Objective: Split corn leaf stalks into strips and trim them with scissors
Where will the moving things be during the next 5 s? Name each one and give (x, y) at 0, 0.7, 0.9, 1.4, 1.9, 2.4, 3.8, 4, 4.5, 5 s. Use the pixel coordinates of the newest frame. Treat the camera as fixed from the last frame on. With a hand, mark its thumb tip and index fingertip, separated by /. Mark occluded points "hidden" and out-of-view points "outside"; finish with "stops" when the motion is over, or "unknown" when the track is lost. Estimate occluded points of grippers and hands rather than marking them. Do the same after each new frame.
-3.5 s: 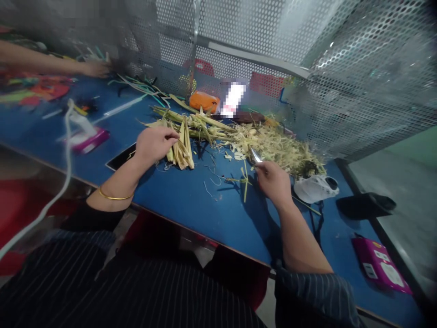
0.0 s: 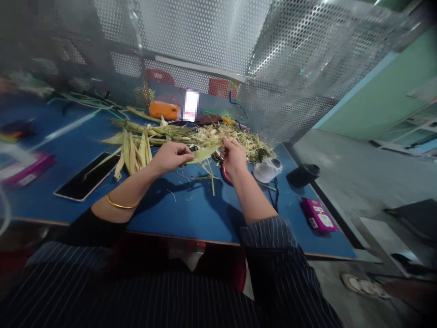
red and yellow scissors: (223, 167) (223, 167) (223, 167) (223, 167) (223, 167) (223, 167) (223, 167) (223, 167) (226, 163) (235, 160)
broad pale green corn husk: (205, 153) (195, 143) (196, 142) (189, 139) (187, 142) (175, 138) (212, 140) (217, 143) (209, 141) (205, 136)
left hand: (194, 157)/(190, 160) (192, 150)/(189, 153) (193, 150)/(189, 153) (189, 148)/(186, 149) (192, 150)/(186, 150) (190, 146)/(188, 147) (207, 144)/(203, 139) (215, 146)/(212, 146) (208, 144)/(204, 147) (205, 138)/(203, 139)
right hand: (223, 135)/(223, 140) (215, 138)/(212, 141) (192, 151)/(197, 157) (251, 138)/(248, 139) (187, 156)/(191, 157) (188, 153)/(196, 158) (227, 141)/(223, 141) (224, 144)/(221, 144) (228, 168)/(230, 160) (226, 163)/(231, 161)

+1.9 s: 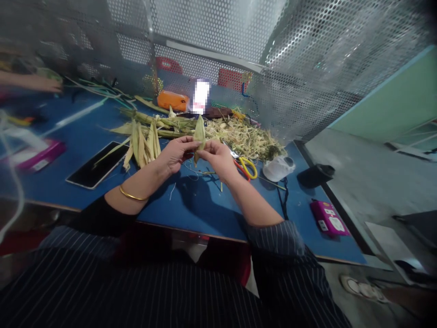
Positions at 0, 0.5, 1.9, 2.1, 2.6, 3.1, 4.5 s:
red and yellow scissors: (240, 163) (240, 163) (240, 163) (240, 163) (237, 159) (248, 156) (241, 159)
broad pale green corn husk: (199, 135) (188, 130) (224, 133) (227, 137) (219, 135) (215, 129) (199, 140)
left hand: (202, 144)/(196, 144) (201, 139)/(198, 140) (219, 138)/(214, 133) (226, 141)/(223, 141) (219, 138)/(215, 141) (215, 132)/(213, 133) (215, 127)/(213, 127)
right hand: (197, 150)/(201, 150) (200, 147)/(207, 153) (239, 136)/(235, 135) (235, 139)/(233, 139) (237, 164)/(239, 157) (237, 159)/(241, 157) (237, 159)/(242, 156)

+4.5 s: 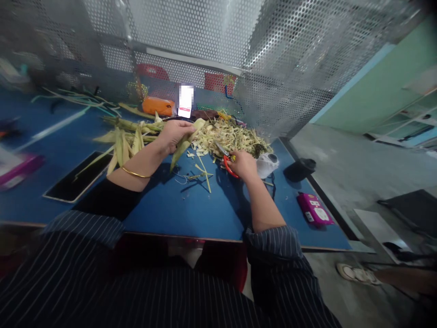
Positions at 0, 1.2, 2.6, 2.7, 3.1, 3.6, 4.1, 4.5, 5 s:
broad pale green corn husk: (184, 144) (202, 150) (153, 143) (140, 142) hidden hidden hidden hidden hidden
narrow pale yellow husk: hidden hidden hidden hidden hidden (153, 121) (152, 112) (160, 125) hidden
small curled husk scrap: hidden hidden hidden hidden hidden (144, 111) (139, 84) (140, 58) (208, 135)
left hand: (199, 130)/(197, 131) (194, 144)/(190, 143) (138, 142)/(145, 141) (134, 125)/(142, 124) (162, 123)/(160, 120) (151, 109)/(146, 109) (142, 79)/(138, 82) (141, 52)/(138, 58) (208, 137)/(210, 137)
right hand: (224, 160)/(229, 156) (217, 159)/(221, 163) (209, 159)/(211, 147) (210, 158)/(212, 149) (208, 161)/(209, 153) (206, 163)/(207, 156) (205, 166)/(205, 161) (206, 166)/(205, 160) (217, 151)/(221, 138)

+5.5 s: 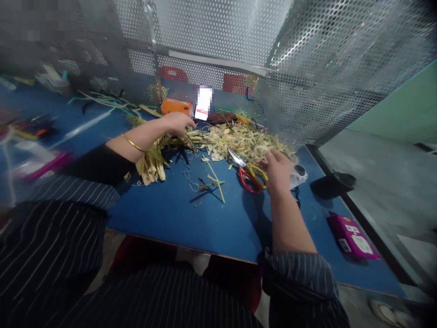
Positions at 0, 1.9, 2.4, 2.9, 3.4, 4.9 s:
short green corn husk: hidden (193, 142) (194, 141) (188, 104) (220, 111) (233, 157)
right hand: (265, 151)/(268, 149) (243, 165)/(245, 160) (241, 167)/(242, 162) (240, 166)/(242, 162) (243, 162)/(241, 159) (239, 160)/(239, 161)

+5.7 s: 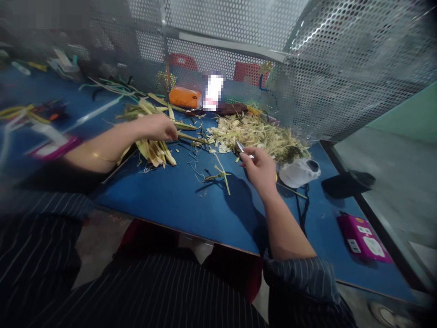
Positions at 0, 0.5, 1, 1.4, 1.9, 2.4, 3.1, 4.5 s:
long tapered green corn husk: (187, 138) (181, 135) (174, 49) (209, 114) (203, 119) (208, 120) (204, 114) (224, 114)
left hand: (170, 138)/(175, 138) (169, 134)/(175, 130) (179, 83)/(186, 90) (212, 124)/(217, 126) (222, 138)/(211, 144) (220, 135)/(218, 140) (219, 144)/(214, 137) (216, 144)/(218, 142)
right hand: (242, 153)/(241, 152) (238, 157)/(238, 156) (242, 155)/(241, 154) (210, 141)/(210, 147) (216, 145)/(221, 156) (222, 144)/(224, 155) (225, 142)/(225, 153) (228, 144)/(231, 154)

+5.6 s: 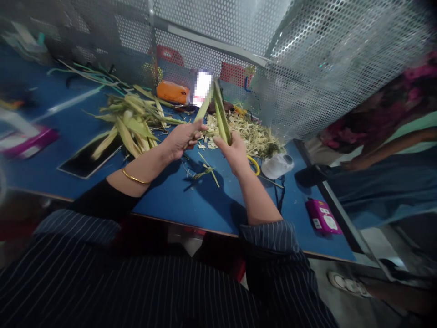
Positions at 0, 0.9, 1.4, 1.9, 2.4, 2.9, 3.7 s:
long tapered green corn husk: (218, 109) (198, 118) (185, 108) (187, 139) stops
corn husk with a dark leaf tip: hidden hidden hidden hidden (150, 76) (202, 79) (206, 125)
left hand: (206, 123)/(203, 132) (206, 126)/(205, 131) (185, 122)/(183, 128) (169, 111)/(170, 110) (148, 78)/(146, 76) (202, 87)/(201, 87) (195, 107)/(196, 112)
right hand: (216, 136)/(220, 140) (202, 147)/(201, 129) (231, 132)/(226, 137) (216, 141)/(216, 142) (213, 145)/(215, 144) (218, 134)/(216, 137) (224, 134)/(223, 139)

